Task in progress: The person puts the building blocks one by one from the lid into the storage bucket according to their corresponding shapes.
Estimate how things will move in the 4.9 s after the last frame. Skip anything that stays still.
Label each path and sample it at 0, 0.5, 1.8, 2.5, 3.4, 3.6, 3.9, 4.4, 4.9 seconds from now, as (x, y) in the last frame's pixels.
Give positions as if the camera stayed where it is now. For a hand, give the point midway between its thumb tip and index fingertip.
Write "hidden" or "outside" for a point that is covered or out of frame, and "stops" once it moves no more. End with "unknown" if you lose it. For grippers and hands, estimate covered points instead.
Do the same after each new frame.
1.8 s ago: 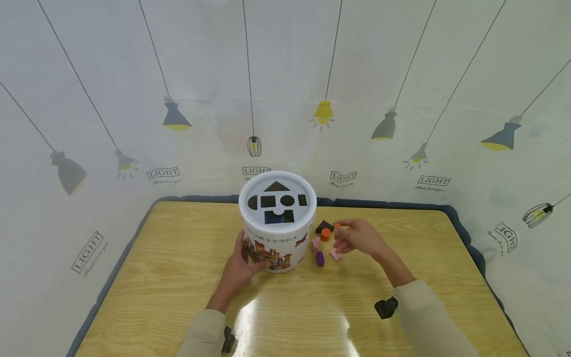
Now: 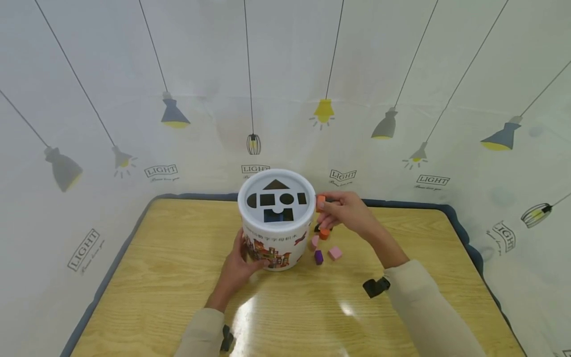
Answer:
small orange rectangular block: (320, 201) (318, 200) (304, 200) (306, 192) (302, 193) (301, 200) hidden hidden hidden
right hand: (315, 199) (312, 197) (299, 199) (302, 193) (299, 192) (300, 191) (305, 188) (318, 191) (324, 204)

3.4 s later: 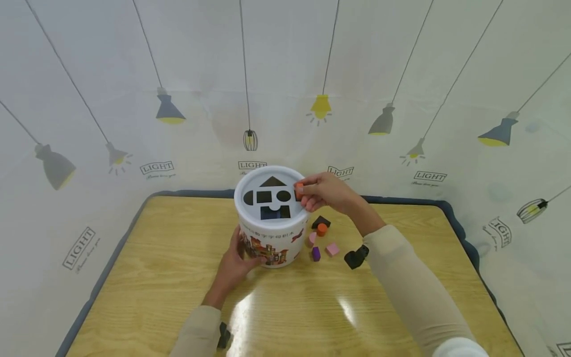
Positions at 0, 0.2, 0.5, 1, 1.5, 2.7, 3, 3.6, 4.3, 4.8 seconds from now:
dark brown triangular block: (320, 221) (320, 221) (320, 221) (320, 221) (320, 221) (320, 221) (319, 220) (318, 218) (324, 205) (326, 190)
right hand: (296, 189) (297, 188) (302, 184) (315, 187) (321, 200) (327, 219) (325, 221) (325, 220) (331, 205) (332, 191)

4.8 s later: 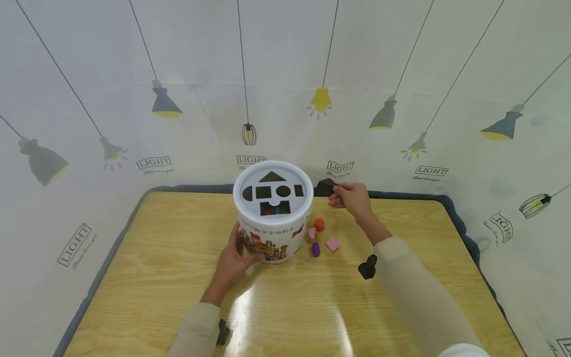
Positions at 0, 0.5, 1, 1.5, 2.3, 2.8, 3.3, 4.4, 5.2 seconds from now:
dark brown triangular block: (327, 185) (323, 170) (311, 165) (296, 165) (276, 170) (272, 173) hidden hidden hidden
right hand: (332, 186) (329, 171) (318, 166) (303, 166) (284, 171) (281, 174) (284, 172) (322, 179) (322, 195)

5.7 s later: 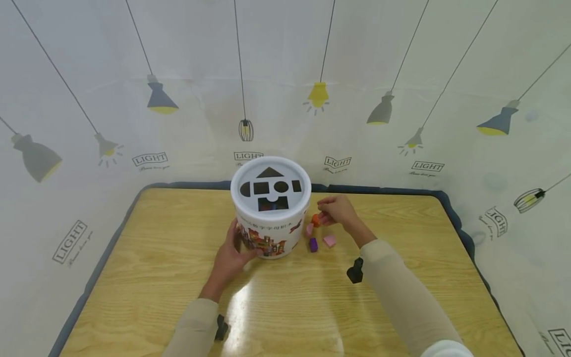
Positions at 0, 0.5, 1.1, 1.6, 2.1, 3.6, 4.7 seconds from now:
orange cylinder block: (316, 220) (315, 220) (316, 219) (316, 219) (319, 217) (322, 205) (313, 210)
right hand: (318, 203) (316, 214) (313, 216) (314, 218) (317, 216) (317, 205) (307, 211)

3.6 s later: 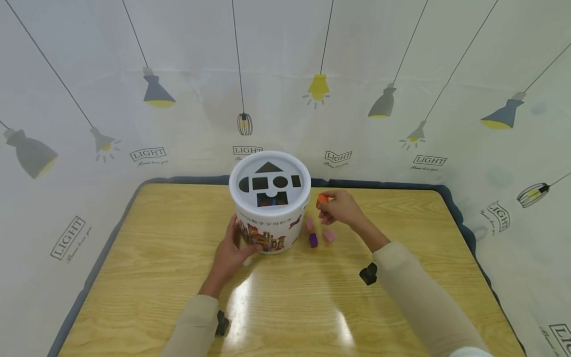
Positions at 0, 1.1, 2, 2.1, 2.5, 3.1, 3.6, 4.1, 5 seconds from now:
orange cylinder block: (322, 200) (313, 205) (314, 202) (314, 201) (316, 197) (320, 178) (302, 174) (290, 172) (280, 178)
right hand: (317, 200) (307, 206) (308, 202) (308, 201) (310, 197) (312, 179) (298, 175) (286, 175) (277, 178)

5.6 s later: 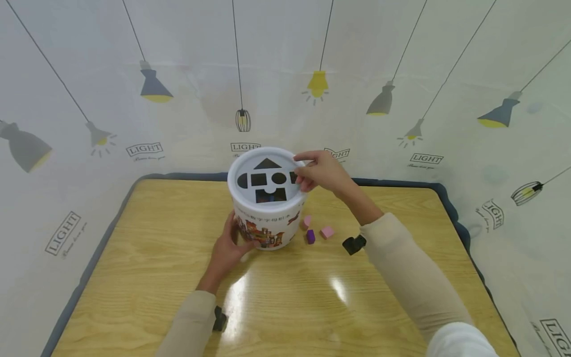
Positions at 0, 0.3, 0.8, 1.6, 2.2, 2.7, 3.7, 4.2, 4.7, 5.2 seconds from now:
pink square block: (327, 231) (327, 231) (327, 231) (327, 231) (327, 231) (327, 233) (330, 213) (329, 204) (326, 195) (321, 191)
right hand: (294, 166) (309, 167) (321, 184) (325, 207) (326, 220) (325, 229) (326, 213) (324, 202) (321, 194) (316, 192)

